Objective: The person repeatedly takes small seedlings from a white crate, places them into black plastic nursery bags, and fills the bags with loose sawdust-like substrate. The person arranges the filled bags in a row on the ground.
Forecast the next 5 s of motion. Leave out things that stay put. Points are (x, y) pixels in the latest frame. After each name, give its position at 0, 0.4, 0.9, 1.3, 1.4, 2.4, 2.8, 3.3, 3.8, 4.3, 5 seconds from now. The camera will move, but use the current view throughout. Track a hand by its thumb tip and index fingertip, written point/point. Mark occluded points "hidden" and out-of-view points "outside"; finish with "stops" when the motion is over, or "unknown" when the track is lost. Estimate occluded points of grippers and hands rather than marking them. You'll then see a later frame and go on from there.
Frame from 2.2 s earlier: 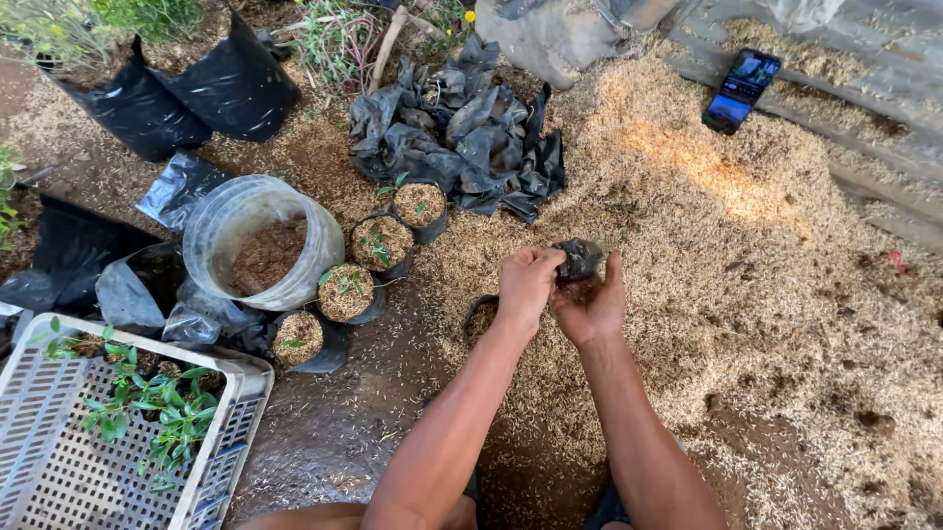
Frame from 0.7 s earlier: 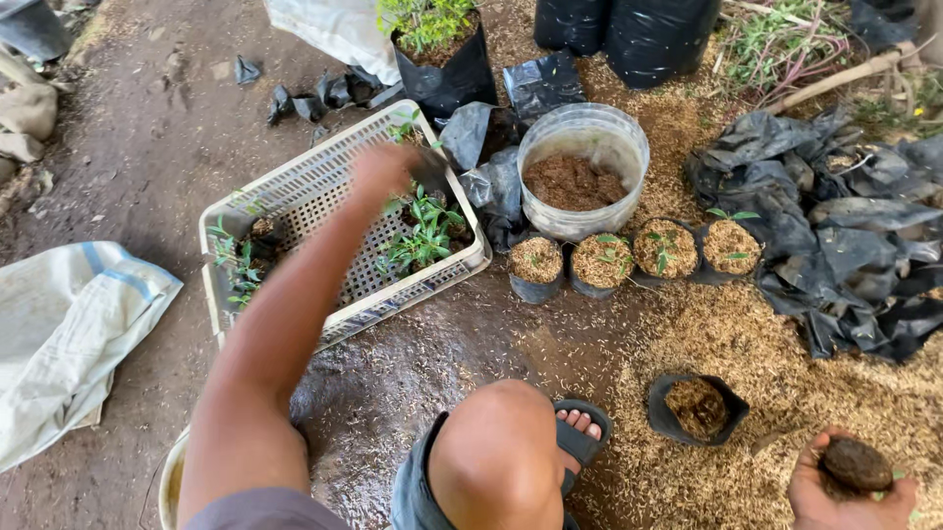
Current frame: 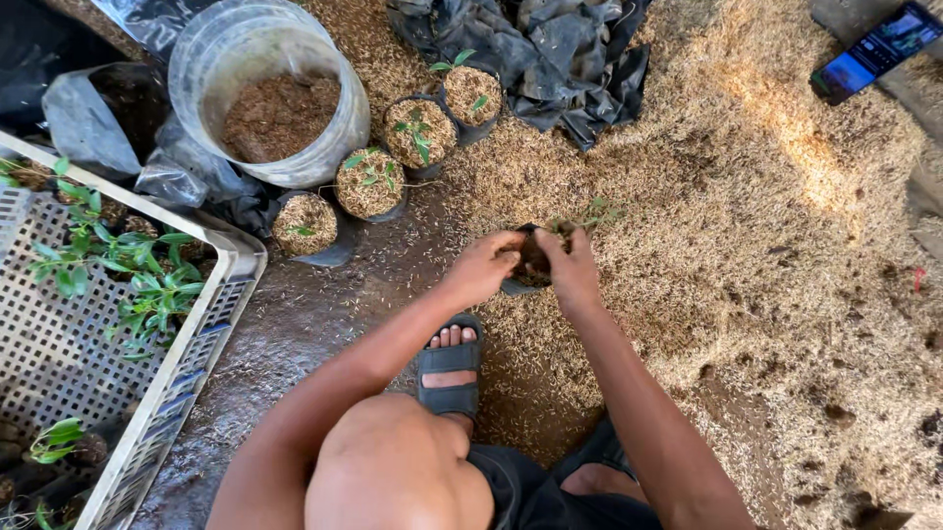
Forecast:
black plastic nursery bag: (525, 264) (528, 261) (534, 253) (533, 252) (540, 250) (533, 254) (533, 256) (533, 251) (517, 253) (527, 260) (530, 262)
left hand: (516, 253)/(521, 241) (518, 251)/(518, 232) (518, 249)/(528, 232) (523, 254)/(530, 238) (526, 254)/(531, 230) (522, 284)/(545, 264) (524, 280)/(507, 265) (537, 263)/(532, 225) (545, 297)/(557, 254) (516, 263)/(507, 257) (505, 260)/(486, 246)
right hand: (540, 231)/(548, 229) (531, 263)/(542, 236) (530, 261)/(537, 238) (567, 261)/(558, 239) (614, 217)/(630, 199) (589, 239)/(579, 235) (604, 260)/(625, 251) (599, 279)/(597, 276) (539, 223)/(530, 219) (570, 314)/(577, 285) (563, 261)/(570, 259)

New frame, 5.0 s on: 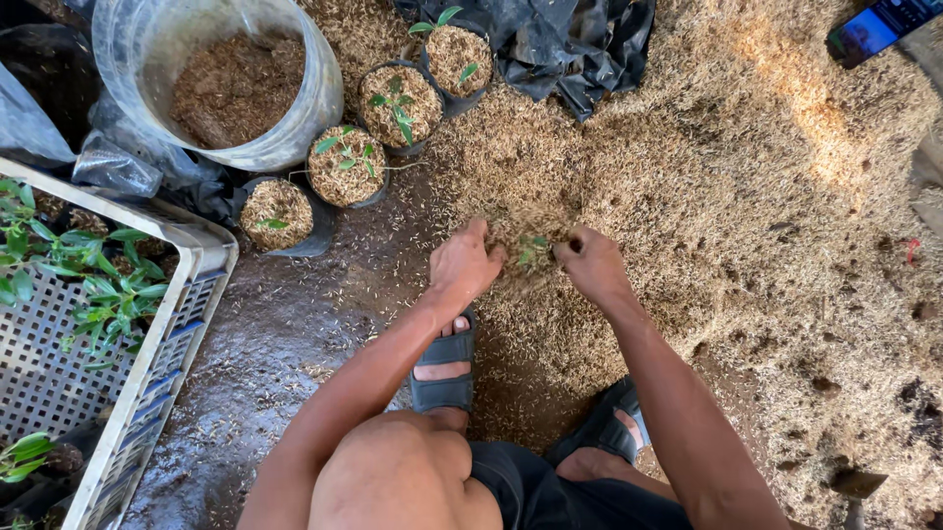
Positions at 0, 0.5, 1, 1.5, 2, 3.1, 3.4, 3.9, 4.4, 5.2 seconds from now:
left hand: (500, 249)/(480, 234) (503, 262)/(476, 240) (492, 245)/(479, 235) (520, 254)/(520, 224) (521, 249)/(520, 236) (509, 231)/(500, 222) (505, 247)/(490, 236) (503, 249)/(490, 243) (503, 232)/(494, 218) (500, 238)/(488, 215)
right hand: (561, 248)/(567, 245) (558, 244)/(565, 252) (560, 240)/(565, 252) (556, 238)/(555, 220) (551, 252)/(544, 238) (534, 228)/(554, 226) (552, 252)/(562, 247) (545, 242)/(550, 235) (560, 237)/(559, 254) (553, 243)/(552, 258)

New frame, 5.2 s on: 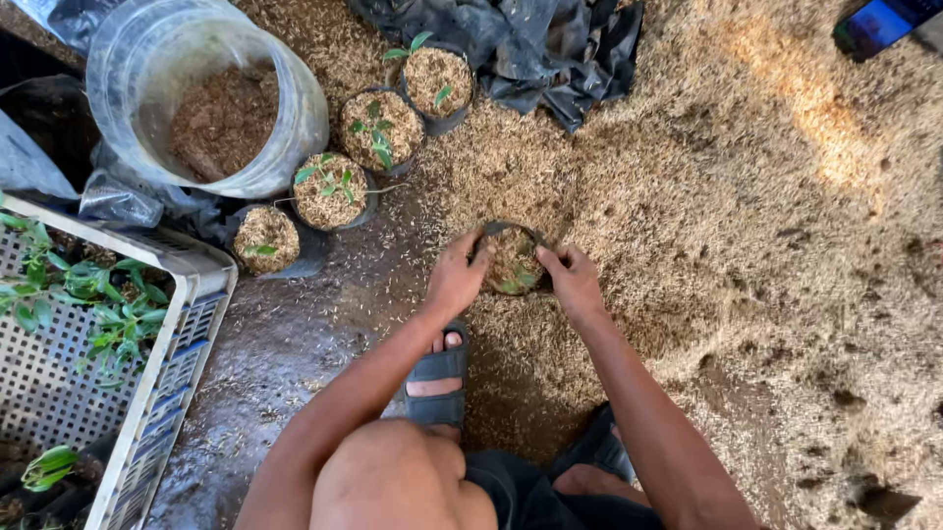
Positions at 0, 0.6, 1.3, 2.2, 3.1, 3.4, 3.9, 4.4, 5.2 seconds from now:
small seedling with soil root ball: (517, 274) (515, 265) (502, 268) (518, 261) outside (359, 20) stops
black plastic nursery bag: (511, 259) (513, 257) (506, 262) (511, 256) outside (363, 42) stops
black plastic nursery bag: hidden hidden hidden hidden hidden hidden hidden (580, 53) (488, 242)
left hand: (489, 244)/(478, 222) (493, 262)/(479, 231) (484, 254)/(470, 240) (484, 253)/(473, 261) outside (351, 44)/(335, 57) (563, 61)/(561, 34) (557, 56)/(552, 40) (482, 201)/(485, 188)
right hand: (541, 248)/(542, 263) (520, 276)/(536, 269) (540, 248)/(541, 264) (540, 258)/(540, 268) (573, 267)/(610, 235) (573, 267)/(610, 236) (507, 294)/(534, 252) (622, 248)/(638, 225) (467, 267)/(477, 236)

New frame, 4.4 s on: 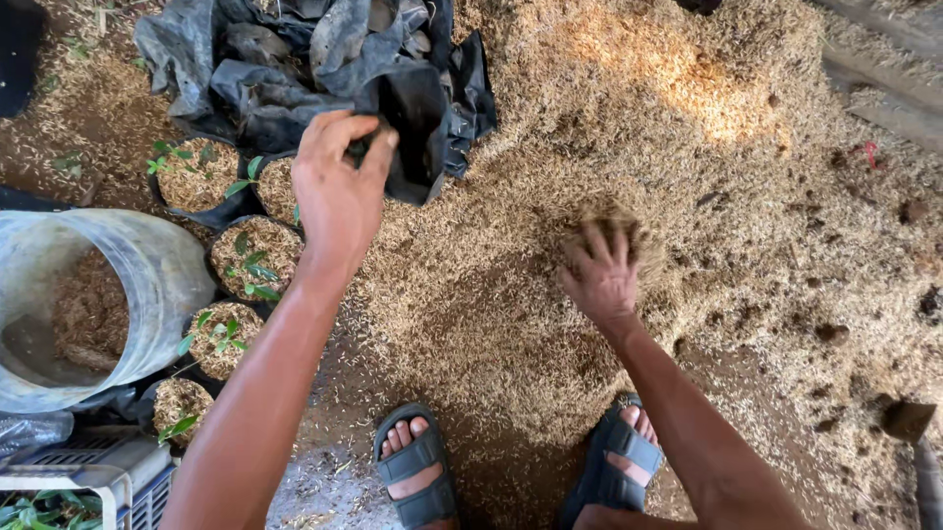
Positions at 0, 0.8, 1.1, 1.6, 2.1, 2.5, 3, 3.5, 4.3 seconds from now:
black plastic nursery bag: (404, 130) (405, 327) (467, 344) (470, 332) (458, 333) (447, 335) (445, 321) (431, 297) (442, 301)
left hand: (381, 142)/(370, 129) (374, 300)/(371, 286) (436, 319)/(436, 310) (440, 318)/(438, 312) (431, 312)/(426, 307) (424, 313)/(424, 304) (406, 322)/(400, 306) (413, 306)/(390, 288) (408, 292)/(402, 288)
right hand: (550, 270)/(557, 241) (400, 351)/(400, 316) (559, 268)/(577, 231) (571, 292)/(586, 251) (507, 276)/(526, 253) (440, 320)/(464, 279) (477, 310)/(483, 300) (528, 315)/(580, 273) (466, 265)/(474, 245)

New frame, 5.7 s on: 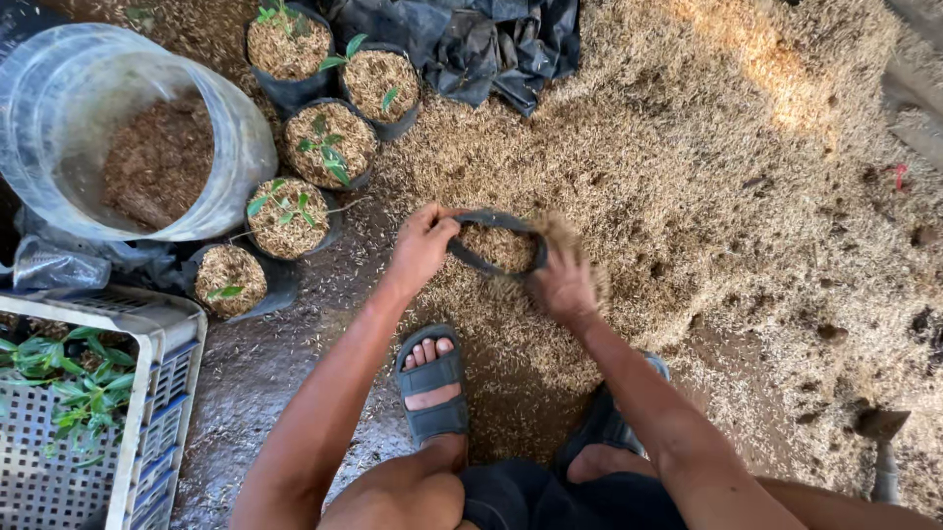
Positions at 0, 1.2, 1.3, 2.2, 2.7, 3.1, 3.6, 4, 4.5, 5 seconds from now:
black plastic nursery bag: (497, 244) (511, 245) (508, 245) (497, 252) (501, 252) (509, 251) (507, 250) (510, 256) stops
left hand: (455, 224)/(457, 228) (480, 253)/(455, 226) (486, 262)/(458, 233) (492, 223)/(488, 223) (479, 255)/(458, 224) (482, 251)/(459, 219) (488, 266)/(464, 234) (485, 271)/(463, 236) (477, 261)/(464, 234) (467, 240)/(455, 234)
right hand: (520, 273)/(511, 240) (532, 231)/(547, 212) (540, 238)/(548, 235) (505, 262)/(505, 260) (547, 238)/(551, 247) (549, 252)/(556, 250) (505, 255)/(496, 243) (543, 255)/(557, 243) (532, 254)/(533, 250) (533, 256)/(529, 234)

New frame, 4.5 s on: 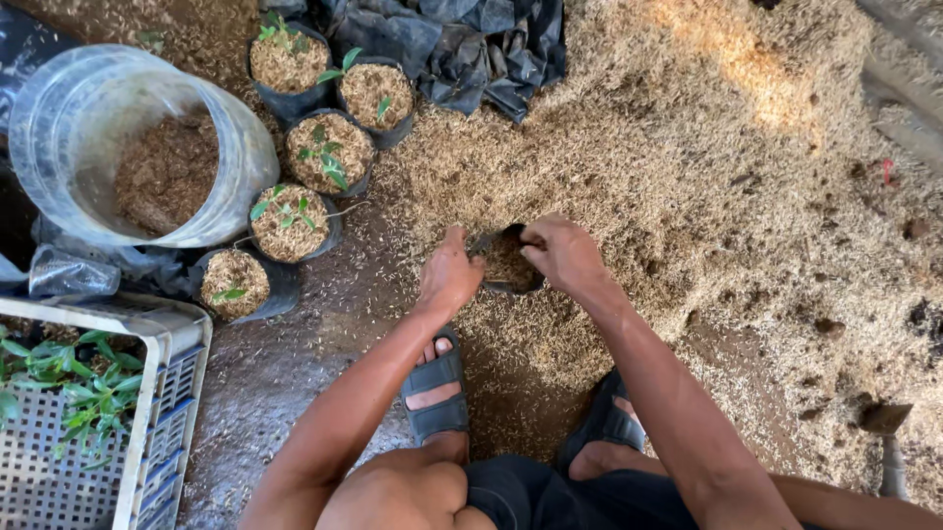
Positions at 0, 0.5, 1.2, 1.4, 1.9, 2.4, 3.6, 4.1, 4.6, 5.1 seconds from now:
leafy seedling in small black sleeve: hidden hidden outside outside outside outside (518, 160) (504, 189) (510, 174) (518, 174)
left hand: (473, 263)/(460, 237) (462, 242)/(451, 237) (8, 465)/outside (62, 433)/(63, 425) (84, 421)/(89, 422) outside (497, 176)/(520, 167) (505, 190)/(536, 173) (499, 185)/(505, 153) (496, 186)/(517, 159)
right hand: (526, 254)/(527, 251) (527, 256)/(523, 235) (544, 200)/(550, 189) (548, 195)/(559, 181) (573, 210)/(580, 203) (488, 217)/(487, 194) (524, 204)/(543, 162) (519, 204)/(507, 206) (503, 206)/(524, 179) (526, 191)/(547, 169)

